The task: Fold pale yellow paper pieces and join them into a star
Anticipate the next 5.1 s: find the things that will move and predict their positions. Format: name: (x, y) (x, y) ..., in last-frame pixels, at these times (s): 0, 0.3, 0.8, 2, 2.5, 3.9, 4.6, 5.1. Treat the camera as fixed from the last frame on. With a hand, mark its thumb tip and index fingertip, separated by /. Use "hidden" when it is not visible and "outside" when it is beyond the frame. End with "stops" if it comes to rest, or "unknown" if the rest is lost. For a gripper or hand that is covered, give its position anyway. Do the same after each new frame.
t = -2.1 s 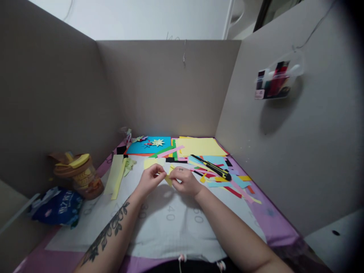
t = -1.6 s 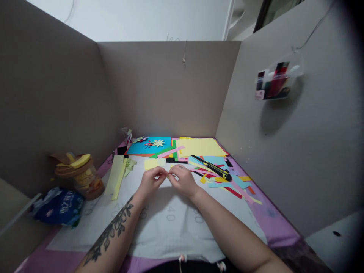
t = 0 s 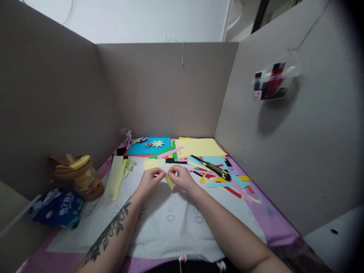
pale yellow folded paper piece: (169, 181) (168, 179) (161, 173) (168, 186) (173, 184) (165, 183) stops
black and yellow utility knife: (215, 168) (215, 168) (210, 165) (195, 166) (193, 166) (191, 178) (192, 179) (191, 181)
left hand: (165, 173)/(165, 177) (160, 169)/(159, 174) (154, 166)/(153, 170) (162, 181)/(165, 183) (169, 184)/(168, 187) (167, 185)/(166, 187) stops
right hand: (170, 173)/(170, 176) (174, 172)/(175, 177) (211, 171)/(212, 166) (198, 173)/(190, 162) (198, 173)/(190, 162) (197, 177)/(187, 176) (201, 180)/(188, 177) (202, 182)/(188, 178)

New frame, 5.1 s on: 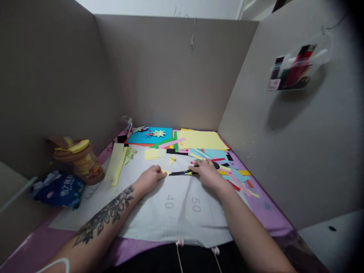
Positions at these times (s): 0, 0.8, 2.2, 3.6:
left hand: (166, 175)/(165, 178) (159, 176)/(164, 178) (161, 177)/(162, 180) (161, 181)/(168, 171)

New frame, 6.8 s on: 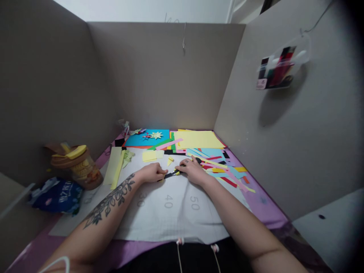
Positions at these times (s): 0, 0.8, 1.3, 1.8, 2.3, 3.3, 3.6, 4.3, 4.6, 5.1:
pale yellow folded paper piece: (163, 178) (163, 179) (161, 179) (162, 180) (161, 177) (155, 164) (161, 163) (165, 168) (165, 167) (168, 166)
black and yellow utility knife: (180, 171) (180, 172) (182, 171) (183, 171) (197, 162) (216, 162) stops
left hand: (166, 176)/(161, 180) (168, 172)/(164, 177) (168, 172)/(164, 177) (168, 172)/(164, 177) (162, 169)/(165, 168) (154, 167)/(153, 163) (158, 169)/(158, 164) (164, 174)/(163, 168) (165, 173)/(163, 168) (167, 168)/(168, 168)
right hand: (185, 171)/(175, 169) (186, 171)/(175, 170) (189, 170)/(178, 169) (190, 170)/(179, 170) (205, 165)/(194, 160) (177, 184)/(183, 168) (171, 167)/(170, 157) (169, 166)/(173, 161) stops

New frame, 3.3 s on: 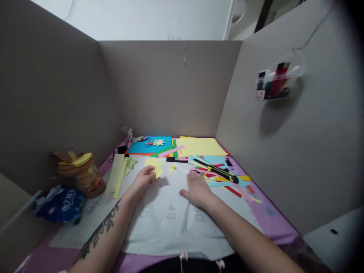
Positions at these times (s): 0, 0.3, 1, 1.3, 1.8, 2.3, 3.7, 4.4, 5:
pale yellow folded paper piece: (158, 171) (163, 171) (167, 176) (168, 175) (170, 175) (164, 174) (167, 172) stops
left hand: (157, 175)/(155, 170) (161, 177)/(160, 172) (167, 182)/(166, 176) (168, 181)/(166, 176) (169, 177)/(171, 177) (165, 176)/(164, 171) (167, 175)/(167, 179) (168, 174)/(161, 179) (168, 174)/(160, 180)
right hand: (180, 193)/(185, 176) (173, 176)/(172, 165) (172, 174)/(176, 169) (172, 173)/(175, 169) (171, 175)/(174, 168) (175, 179)/(167, 175) (173, 173)/(177, 177) stops

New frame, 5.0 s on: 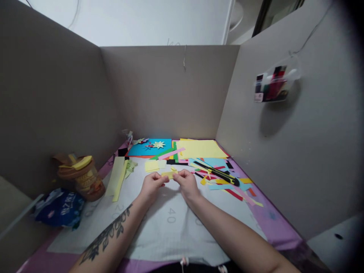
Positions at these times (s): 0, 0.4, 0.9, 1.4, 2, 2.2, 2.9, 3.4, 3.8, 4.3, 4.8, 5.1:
pale yellow folded paper piece: (169, 175) (169, 175) (169, 176) (169, 176) (169, 175) (171, 174) (170, 173) (176, 173) (167, 174) (168, 179) (164, 186) (168, 185)
left hand: (168, 177)/(161, 182) (168, 176)/(161, 183) (168, 177)/(160, 182) (168, 176)/(159, 181) (168, 179)/(165, 176) (170, 178)/(165, 176) (169, 178)/(164, 176) (169, 181)/(167, 177) (165, 178)/(165, 182) (167, 181)/(168, 176) (160, 185)/(161, 181) (162, 188)/(167, 186)
right hand: (173, 174)/(178, 178) (174, 174)/(180, 177) (174, 174)/(181, 175) (174, 175)/(181, 176) (174, 175)/(180, 171) (170, 178)/(177, 170) (174, 176)/(176, 169) (176, 174)/(175, 175) (187, 166)/(187, 169) (175, 180)/(172, 182) (170, 190)/(168, 194) (176, 188)/(171, 193)

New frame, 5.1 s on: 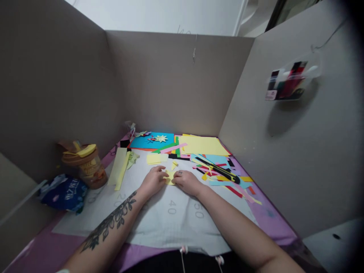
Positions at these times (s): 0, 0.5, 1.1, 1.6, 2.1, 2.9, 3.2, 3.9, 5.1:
left hand: (164, 180)/(169, 179) (167, 185)/(176, 188) (170, 187)/(173, 188) (167, 185)/(174, 187) (170, 186)/(174, 188) (171, 186)/(174, 188) (165, 182)/(174, 184) (168, 181)/(170, 183) (168, 179)/(168, 182)
right hand: (177, 181)/(172, 185) (180, 180)/(175, 183) (177, 177)/(177, 179) (177, 177)/(178, 179) (177, 177)/(177, 179) (183, 173)/(181, 172) (180, 184)/(174, 186) unknown

